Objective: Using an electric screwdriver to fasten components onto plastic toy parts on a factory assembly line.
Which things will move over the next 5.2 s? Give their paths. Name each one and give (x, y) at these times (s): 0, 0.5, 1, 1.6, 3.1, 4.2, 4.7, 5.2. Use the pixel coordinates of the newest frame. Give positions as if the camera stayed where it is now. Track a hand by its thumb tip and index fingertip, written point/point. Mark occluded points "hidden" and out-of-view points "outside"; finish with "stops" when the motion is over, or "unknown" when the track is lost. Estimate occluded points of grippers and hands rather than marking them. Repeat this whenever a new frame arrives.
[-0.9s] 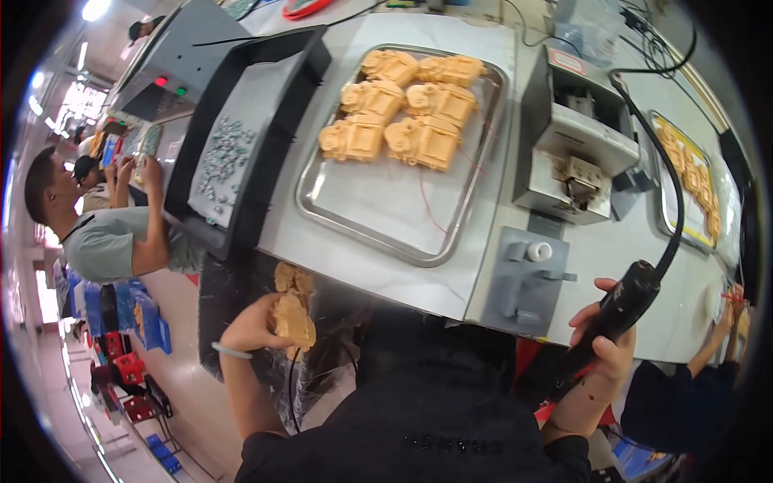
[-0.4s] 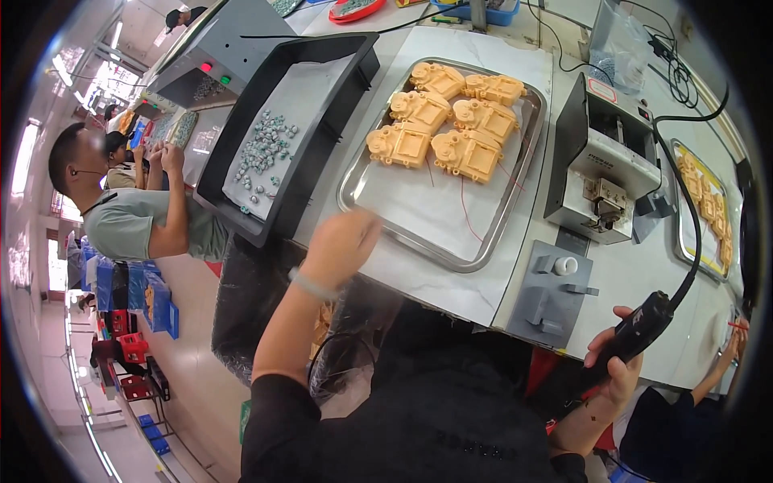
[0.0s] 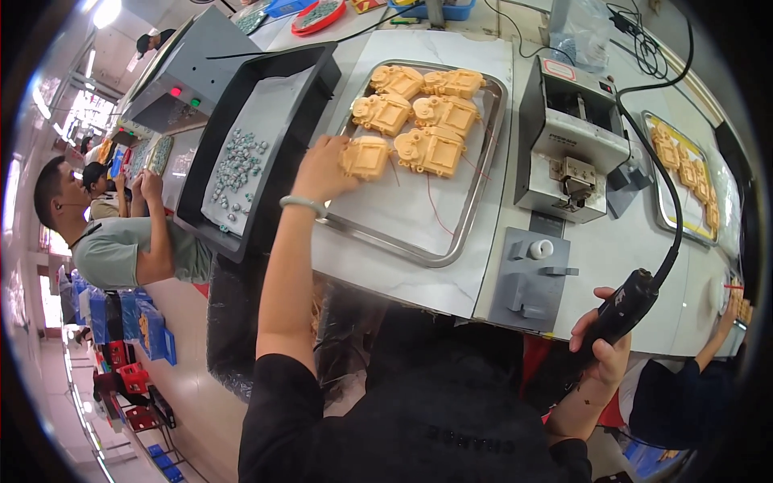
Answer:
black electric screwdriver: (600, 332) (617, 330) (625, 337) (591, 301) (590, 291) (650, 184) (607, 216) (584, 211)
yellow plastic toy gearbox: (361, 158) (511, 279) (547, 281) (550, 279) (546, 280) (544, 267) stops
left hand: (352, 180)/(347, 141) (480, 282)/(524, 223) (520, 263)/(570, 259) (535, 311)/(570, 242) (534, 327)/(540, 241) (539, 309)/(543, 227) stops
right hand: (600, 343)/(601, 287) (612, 341)/(614, 286) (620, 346)/(623, 294) (567, 306)/(587, 276) (571, 294)/(587, 263) (694, 192)/(668, 113) (663, 279)/(638, 125) (627, 281)/(604, 152)

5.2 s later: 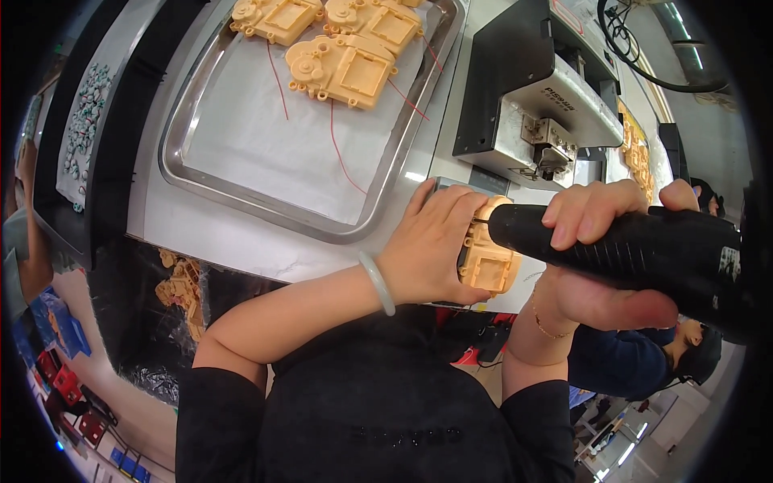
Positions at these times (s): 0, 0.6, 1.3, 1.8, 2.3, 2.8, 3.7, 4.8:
black electric screwdriver: (622, 248) (679, 225) (660, 281) (647, 290) (643, 289) (674, 192) (576, 315) (679, 210)
right hand: (659, 375)/(666, 178) (725, 312)/(735, 186) (697, 371)/(713, 224) (669, 385)/(690, 239) (660, 377)/(682, 236) (714, 236)/(708, 142) (532, 396)/(635, 350) (709, 313)/(708, 148)

